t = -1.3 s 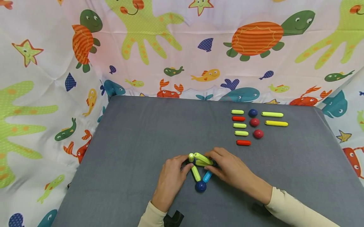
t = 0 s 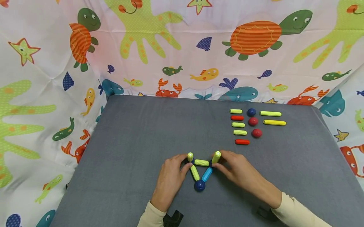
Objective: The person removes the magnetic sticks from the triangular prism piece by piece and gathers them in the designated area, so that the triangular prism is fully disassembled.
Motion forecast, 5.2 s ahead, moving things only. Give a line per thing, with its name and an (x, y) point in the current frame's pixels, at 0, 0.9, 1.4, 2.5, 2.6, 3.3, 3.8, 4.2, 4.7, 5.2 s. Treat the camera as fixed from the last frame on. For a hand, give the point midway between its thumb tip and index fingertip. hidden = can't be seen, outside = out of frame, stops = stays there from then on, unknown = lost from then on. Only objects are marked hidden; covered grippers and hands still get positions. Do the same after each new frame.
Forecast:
long lime-green magnetic stick: (216, 158) (219, 158) (237, 151) (280, 136) (279, 136) stops
right hand: (214, 163) (215, 162) (233, 155) (278, 139) (278, 138) (276, 134) (275, 135) (277, 135) (261, 138) (225, 151)

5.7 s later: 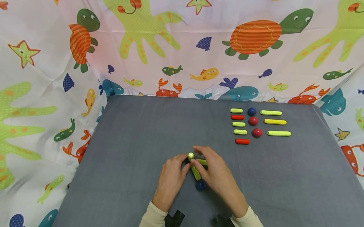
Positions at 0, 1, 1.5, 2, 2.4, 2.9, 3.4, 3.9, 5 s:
short lime-green magnetic stick: (191, 156) (194, 157) (196, 156) (212, 146) (229, 144) (245, 147) (246, 150) stops
right hand: (193, 154) (192, 157) (194, 156) (209, 144) (228, 143) (243, 147) (244, 151) (243, 151) (216, 161)

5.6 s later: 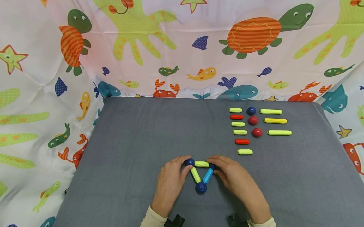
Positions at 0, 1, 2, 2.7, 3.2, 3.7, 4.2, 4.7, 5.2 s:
dark blue magnetic ball: (213, 166) hidden (251, 149) (261, 144) stops
short light-blue magnetic stick: (208, 176) (208, 176) (208, 176) (208, 176) (208, 176) (208, 176) (209, 175) (211, 177) (214, 183)
right hand: (212, 165) (214, 166) (248, 149) (259, 144) (259, 143) (236, 154) (210, 177) (209, 180) (211, 183)

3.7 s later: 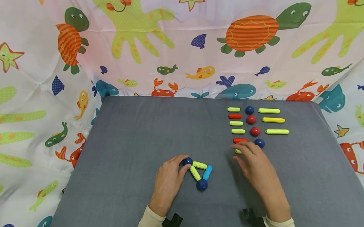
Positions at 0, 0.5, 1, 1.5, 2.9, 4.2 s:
short light-blue magnetic stick: (208, 173) (207, 174) (209, 175) (212, 182) (218, 188) (245, 163)
right hand: (234, 153) (208, 176) (207, 179) (209, 182) (212, 186) (240, 164)

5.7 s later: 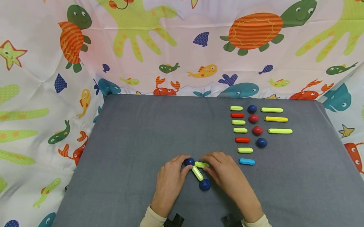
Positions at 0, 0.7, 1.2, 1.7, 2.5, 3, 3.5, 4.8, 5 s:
short lime-green magnetic stick: (202, 165) (199, 165) (199, 165) (205, 165) (241, 168) (252, 173) stops
dark blue magnetic ball: (205, 185) (205, 185) (205, 185) (205, 185) (205, 185) (209, 184) (214, 178) (217, 172) (217, 172)
short lime-green magnetic stick: (197, 173) (197, 173) (197, 173) (197, 173) (197, 173) (199, 173) (203, 171) stops
left hand: (193, 161) (193, 161) (193, 161) (193, 161) (194, 162) (195, 164) (197, 165) (196, 170) (196, 170)
right hand: (204, 164) (199, 166) (199, 165) (205, 165) (238, 168) (249, 173) (246, 174) (225, 171) (216, 171)

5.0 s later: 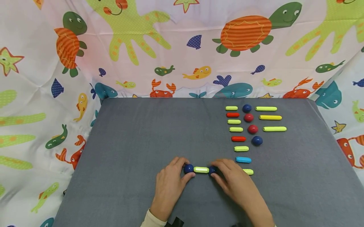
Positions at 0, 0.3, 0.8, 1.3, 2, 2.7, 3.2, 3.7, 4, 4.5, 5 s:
dark blue magnetic ball: (213, 170) (212, 171) (213, 171) (212, 170) (218, 165) (239, 159) (255, 155) (261, 156) stops
right hand: (212, 170) (208, 171) (208, 170) (207, 170) (211, 170) (234, 158) (252, 153) (259, 154) (259, 153) (252, 152) (203, 166)

